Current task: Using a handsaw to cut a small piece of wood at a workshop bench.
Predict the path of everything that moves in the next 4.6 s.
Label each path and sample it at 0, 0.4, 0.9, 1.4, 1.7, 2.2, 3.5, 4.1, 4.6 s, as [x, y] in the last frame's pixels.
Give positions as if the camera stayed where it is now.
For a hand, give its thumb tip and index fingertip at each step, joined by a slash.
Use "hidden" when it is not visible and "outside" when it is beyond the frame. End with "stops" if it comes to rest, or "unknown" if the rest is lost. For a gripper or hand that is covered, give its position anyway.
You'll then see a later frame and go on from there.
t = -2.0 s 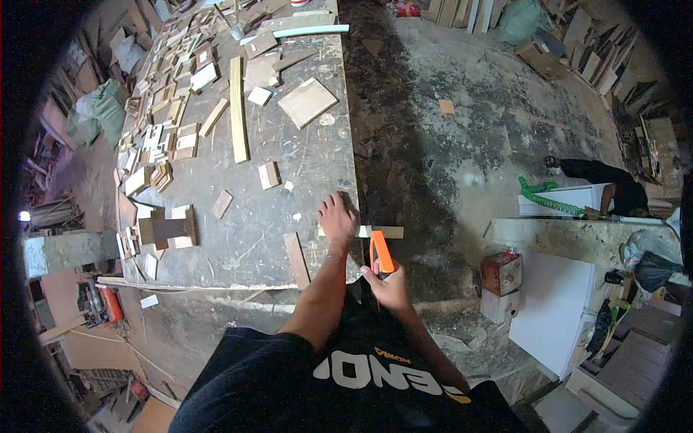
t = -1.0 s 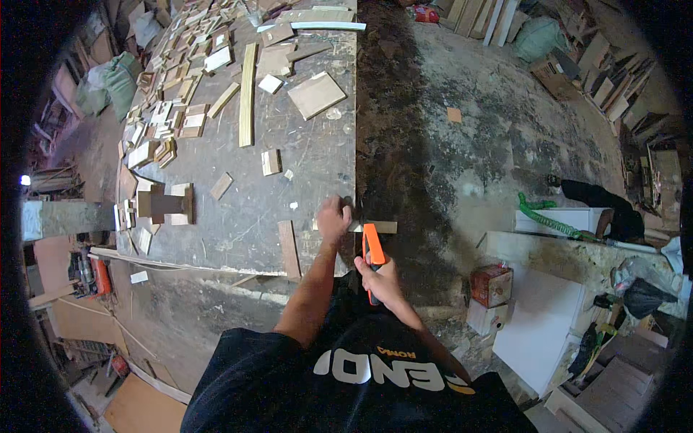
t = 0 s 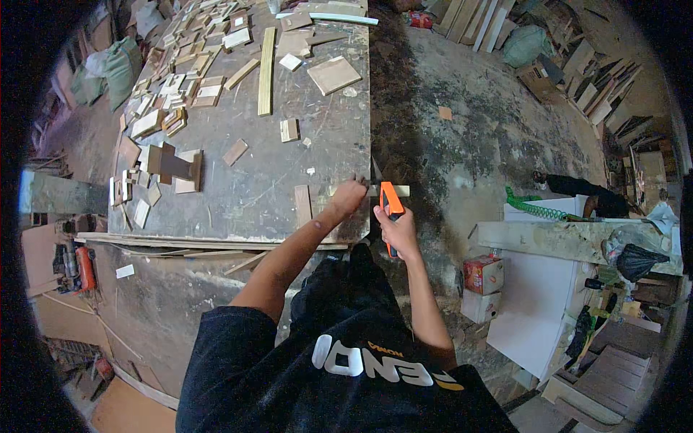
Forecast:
left hand: [357, 195]/[356, 193] [356, 196]/[360, 184] stops
right hand: [374, 206]/[384, 216] [384, 206]/[383, 210] [382, 203]/[383, 203] [382, 202]/[385, 198] [381, 203]/[385, 199] [384, 209]/[386, 208] [383, 209]/[382, 213] [382, 207]/[385, 216] [386, 216]/[386, 219]

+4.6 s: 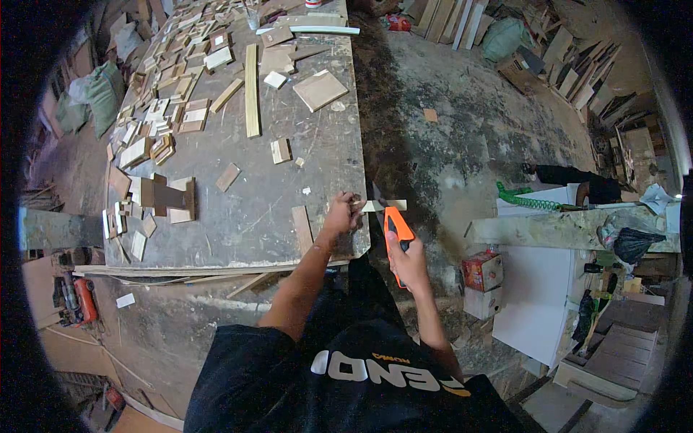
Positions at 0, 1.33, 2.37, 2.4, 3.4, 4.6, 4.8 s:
left hand: [362, 213]/[365, 201] [363, 212]/[360, 201] [362, 214]/[362, 199] [362, 214]/[362, 199] [365, 212]/[366, 201] [365, 189]/[359, 176] [361, 196]/[358, 176]

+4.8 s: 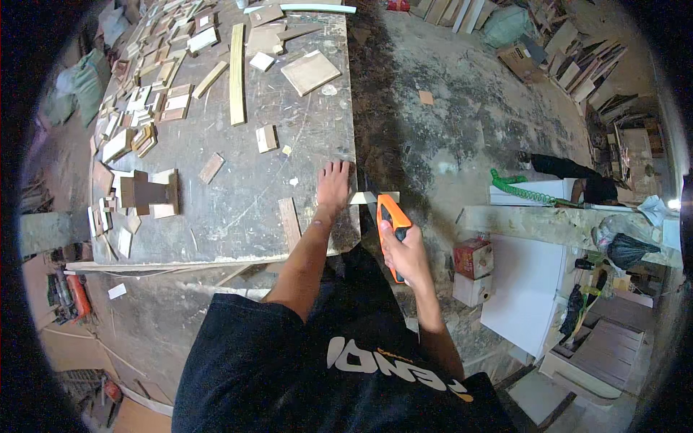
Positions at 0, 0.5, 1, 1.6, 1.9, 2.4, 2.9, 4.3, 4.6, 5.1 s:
orange-handled handsaw: [391, 213] [390, 216] [387, 217] [382, 215] [382, 214] [382, 211] [384, 219] [379, 214] stops
left hand: [347, 186]/[344, 164] [347, 185]/[346, 164] [347, 185]/[345, 164] [348, 179]/[345, 164] [350, 174]/[345, 164] [345, 182]/[344, 163] [345, 183]/[344, 162] [347, 174]/[341, 174] [345, 174]/[338, 175] [347, 176]/[335, 175]
right hand: [380, 223]/[382, 230] [382, 227]/[382, 229] [374, 228]/[376, 228] [371, 226]/[373, 226] [373, 225]/[374, 230] [373, 220]/[373, 224] [367, 232]/[379, 239] [363, 230]/[377, 235] [359, 233]/[373, 235] [365, 227]/[379, 234]

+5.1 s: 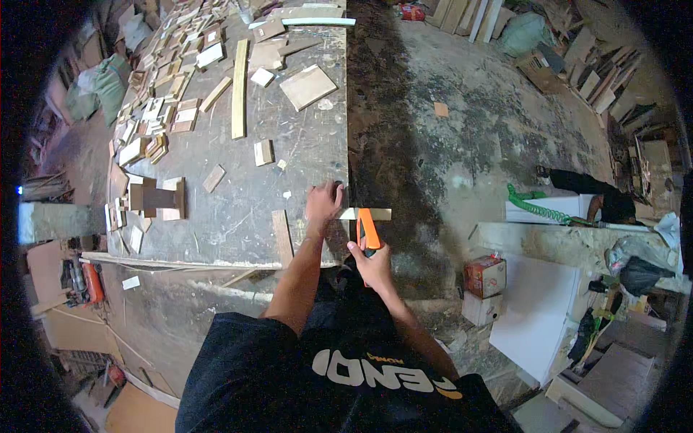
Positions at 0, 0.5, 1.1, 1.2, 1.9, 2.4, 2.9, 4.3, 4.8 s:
left hand: [343, 190]/[332, 189] [350, 221]/[352, 201] stops
right hand: [351, 242]/[365, 250] [355, 238]/[367, 246] [362, 237]/[373, 244] [358, 235]/[370, 241] [361, 239]/[372, 244] [360, 247]/[370, 253] [356, 241]/[366, 248] [361, 234]/[371, 242] [357, 231]/[359, 228]

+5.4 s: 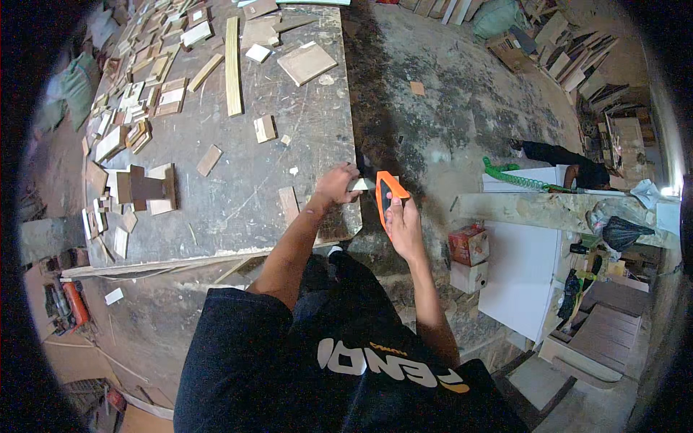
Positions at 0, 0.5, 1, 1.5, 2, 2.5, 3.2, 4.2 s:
right hand: [396, 198]/[390, 198] [397, 199]/[392, 199] [390, 199]/[387, 204] [373, 213]/[385, 226] [365, 210]/[378, 216] [368, 216]/[382, 226] [371, 220]/[384, 228] [372, 196]/[385, 202]

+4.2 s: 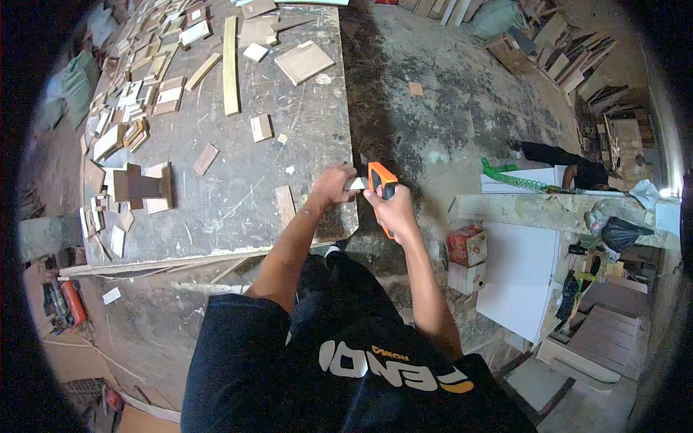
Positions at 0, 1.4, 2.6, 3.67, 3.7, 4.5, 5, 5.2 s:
orange-handled handsaw: [380, 181] [383, 190] [384, 195] [381, 195] [382, 199] [384, 188] stops
right hand: [368, 195]/[380, 200] [369, 205]/[382, 210] [370, 209]/[382, 215] [366, 207]/[376, 213] [368, 211]/[378, 217] [369, 204]/[382, 213] [368, 200]/[379, 206] [367, 202]/[380, 207]

